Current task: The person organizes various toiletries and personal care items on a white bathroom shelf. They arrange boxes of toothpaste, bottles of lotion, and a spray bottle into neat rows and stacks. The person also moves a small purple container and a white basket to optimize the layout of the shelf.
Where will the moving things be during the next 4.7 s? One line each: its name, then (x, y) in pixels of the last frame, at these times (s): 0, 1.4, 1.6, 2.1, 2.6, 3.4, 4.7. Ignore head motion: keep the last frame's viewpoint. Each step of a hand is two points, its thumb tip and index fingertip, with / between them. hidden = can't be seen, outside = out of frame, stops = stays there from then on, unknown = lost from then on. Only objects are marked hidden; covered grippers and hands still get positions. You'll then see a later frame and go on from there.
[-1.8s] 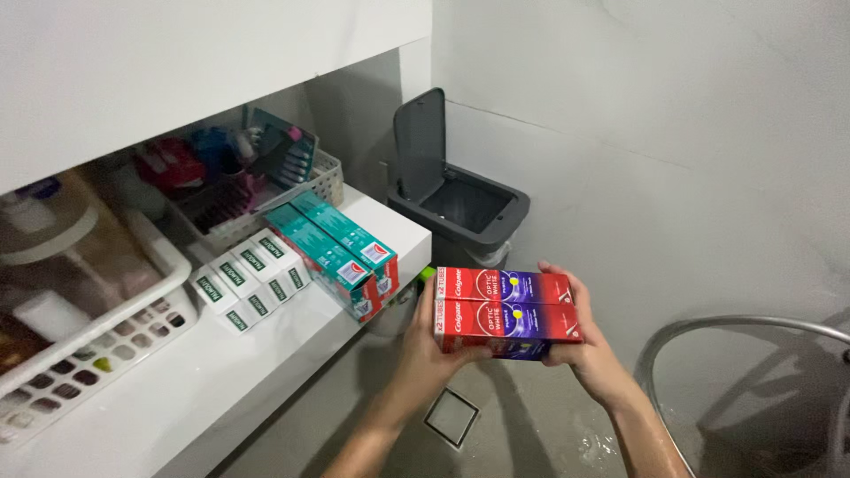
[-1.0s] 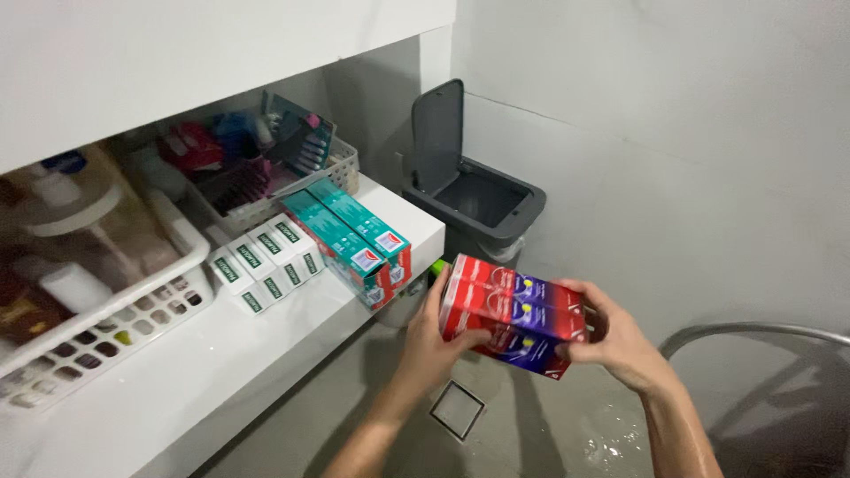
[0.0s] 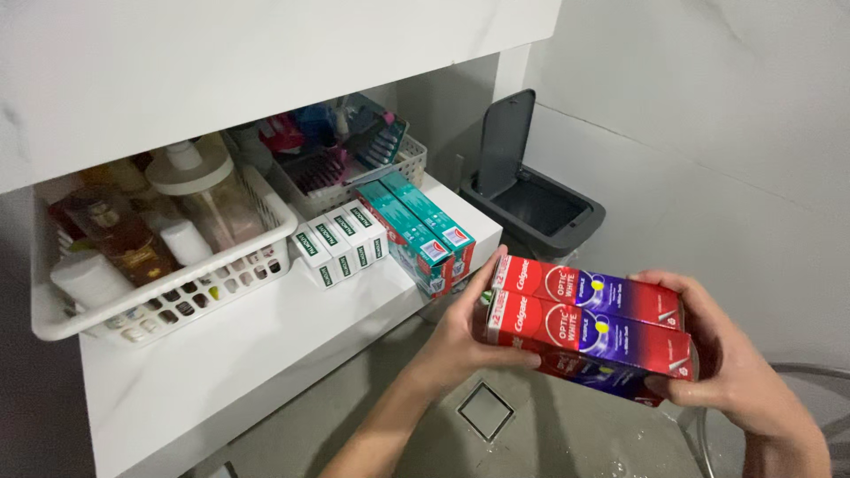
red and purple Colgate toothpaste pack: (588, 325) (437, 391) (435, 392) (390, 370) (372, 357) (369, 337) (438, 223)
teal Colgate toothpaste pack: (416, 231) (425, 226) (463, 225) (436, 210) (407, 196) (411, 195) (405, 184)
left hand: (532, 363)/(501, 252) (433, 422)/(406, 339) (420, 433)/(401, 345) (379, 418)/(344, 328) (365, 398)/(320, 315) (364, 387)/(309, 305) (426, 255)/(380, 236)
right hand: (669, 382)/(643, 282) (425, 235)/(455, 197) (479, 229)/(483, 184) (462, 221)/(432, 176) (425, 203)/(399, 169) (442, 202)/(451, 165) (463, 243)/(468, 189)

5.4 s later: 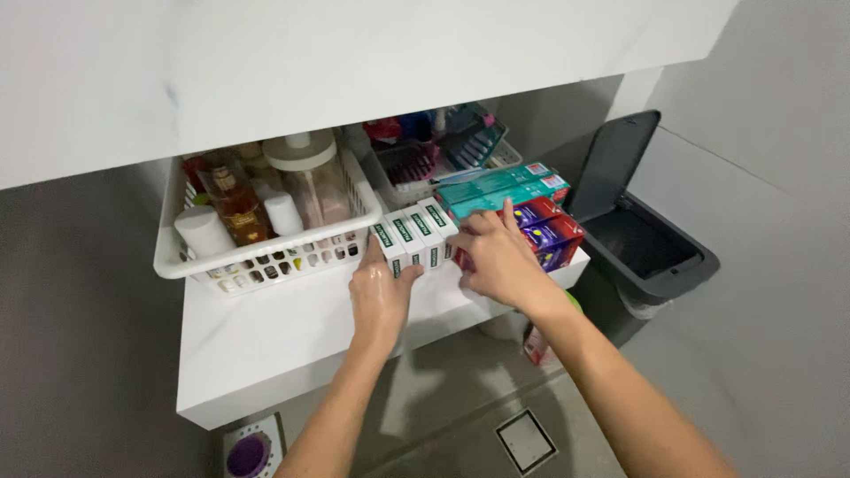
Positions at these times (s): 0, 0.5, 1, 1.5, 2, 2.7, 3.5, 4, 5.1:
red and purple Colgate toothpaste pack: (537, 234) (537, 234) (537, 234) (537, 234) (537, 234) (537, 234) (537, 234) (511, 251) (434, 245)
bunch of white Palmolive soap boxes: (414, 238) (407, 235) (397, 235) (409, 250) (402, 243) (404, 246) (345, 286) (347, 284) (332, 283)
left hand: (416, 269)/(378, 230) (409, 267)/(382, 233) (393, 282)/(369, 242) (411, 281)/(366, 237) (391, 276)/(365, 236) (398, 283)/(383, 240) (330, 322)/(329, 282) (368, 328)/(355, 289) (354, 324)/(342, 296)
right hand: (465, 278)/(448, 238) (432, 256)/(428, 234) (375, 259)/(418, 213) (445, 249)/(421, 203) (442, 260)/(424, 221) (452, 274)/(414, 208) (395, 314)/(355, 244) (543, 288)/(496, 209) (414, 247)/(461, 218)

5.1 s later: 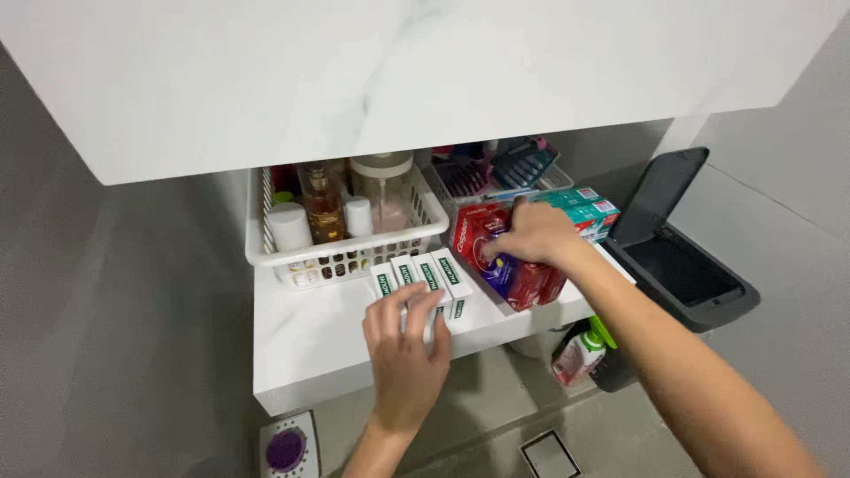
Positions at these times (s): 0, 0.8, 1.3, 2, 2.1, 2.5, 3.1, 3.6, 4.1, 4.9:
left hand: (442, 322)/(437, 295) (418, 311)/(408, 283) (423, 318)/(397, 280) (432, 319)/(403, 277) (429, 316)/(404, 275) (374, 323)/(349, 288) (408, 312)/(371, 263) (418, 313)/(372, 263) (418, 314)/(376, 260) (420, 326)/(392, 256)
right hand: (486, 257)/(528, 234) (484, 288)/(551, 260) (566, 255)/(588, 242) (582, 179)/(606, 172) (572, 171)/(597, 163) (549, 174)/(559, 166) (535, 276)/(566, 237) (482, 278)/(534, 246) (604, 226)/(634, 213) (429, 323)/(446, 271)

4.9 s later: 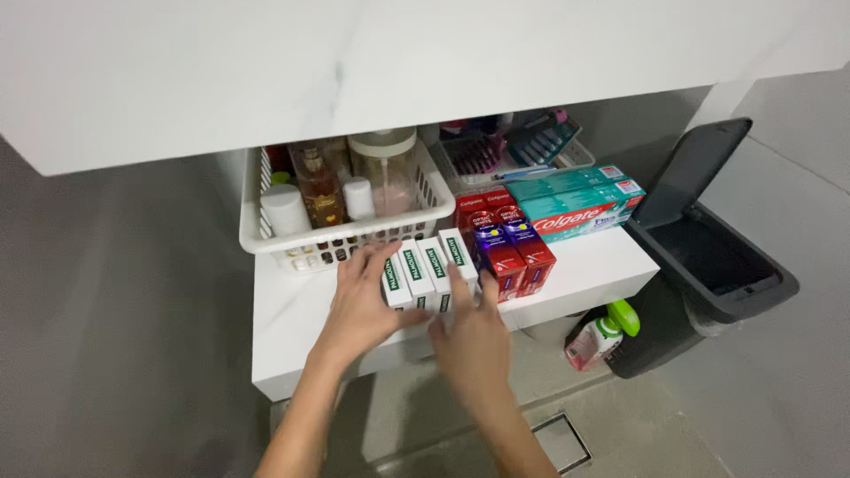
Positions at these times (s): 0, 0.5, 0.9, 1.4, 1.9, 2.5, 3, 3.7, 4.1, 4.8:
red and purple Colgate toothpaste pack: (503, 243) (503, 243) (503, 243) (503, 243) (536, 243) (550, 241) (531, 235) (442, 261) stops
bunch of white Palmolive soap boxes: (428, 271) (423, 276) (645, 283) (653, 276) (618, 266) (621, 261) (608, 257) (562, 260) stops
amber body mist spray bottle: (319, 186) (319, 186) (319, 186) (319, 186) (319, 186) (319, 186) (319, 186) (319, 186) (317, 175) (475, 222)
left hand: (424, 320)/(394, 246) (424, 316)/(398, 242) (638, 336)/(604, 228) (617, 314)/(616, 214) (567, 304)/(508, 220) (594, 307)/(521, 224) (594, 306)/(532, 220) (239, 228)/(210, 209) (194, 232)/(168, 208) (392, 305)/(383, 276)
right hand: (433, 318)/(451, 263) (430, 310)/(444, 269) (643, 332)/(677, 293) (636, 306)/(666, 268) (615, 293)/(638, 243) (618, 293)/(638, 244) (616, 284)/(627, 245) (340, 174)/(355, 144) (287, 192)/(305, 124) (467, 226)/(480, 150)

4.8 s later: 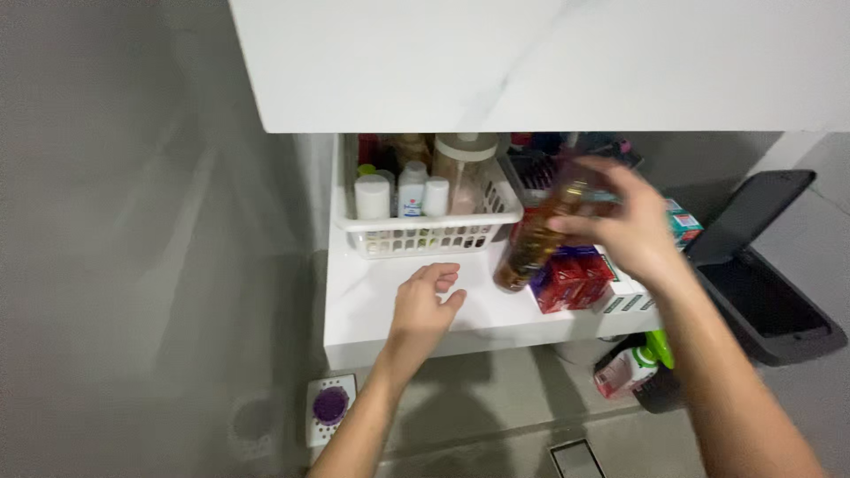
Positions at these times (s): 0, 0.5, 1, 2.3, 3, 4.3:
amber body mist spray bottle: (547, 228) (494, 233) (325, 231) (390, 233) (385, 230) (385, 237)
small white bottle with green and yellow label: (436, 199) (436, 199) hidden (425, 252) stops
left hand: (462, 293)/(455, 266) (507, 276)/(470, 238) (354, 272)/(313, 247) (399, 275)/(368, 246) (396, 271)/(360, 234) (321, 239)/(295, 213)
right hand: (554, 226)/(572, 162) (494, 231)/(508, 167) (357, 194)/(366, 153) (423, 246)/(415, 211) (423, 243)/(425, 207) (399, 119)/(399, 110)

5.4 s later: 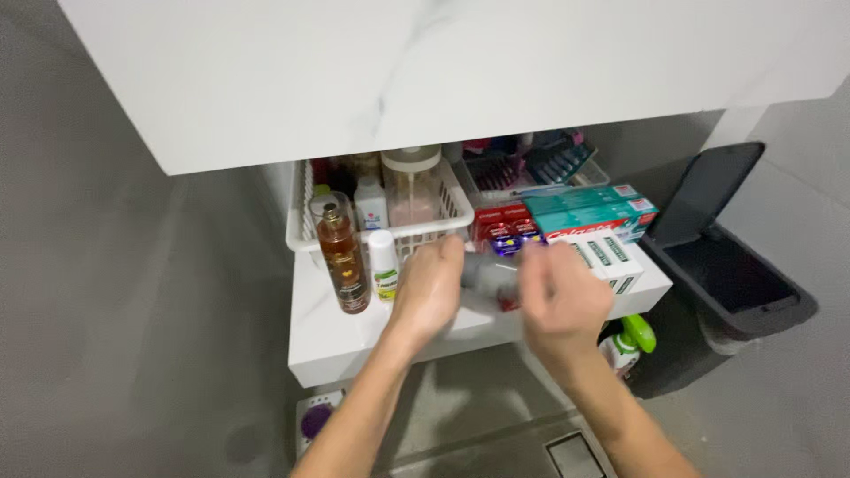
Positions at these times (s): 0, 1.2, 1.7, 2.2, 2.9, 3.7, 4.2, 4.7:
amber body mist spray bottle: (341, 255) (341, 255) (343, 248) (345, 250) (340, 237) stops
gray roll-on deodorant bottle: (490, 276) (456, 273) (419, 266) (421, 264) (416, 247) stops
white lotion bottle with wide cap: (321, 212) (321, 212) (321, 212) (321, 212) (321, 212) (321, 196) (292, 184) (315, 188)
left hand: (450, 240)/(455, 262) (426, 344)/(410, 293) (366, 301)/(332, 276) (364, 298)/(334, 278) (300, 181)/(295, 169) (313, 188)/(295, 179) (261, 140)/(238, 129) (286, 154)/(272, 146)
right hand: (529, 251)/(539, 271) (467, 269)/(465, 228) (415, 271)/(418, 233) (417, 269)/(422, 234) (440, 203)/(436, 199) (360, 186)/(366, 190) (349, 169)/(354, 169) (359, 159)/(365, 156)

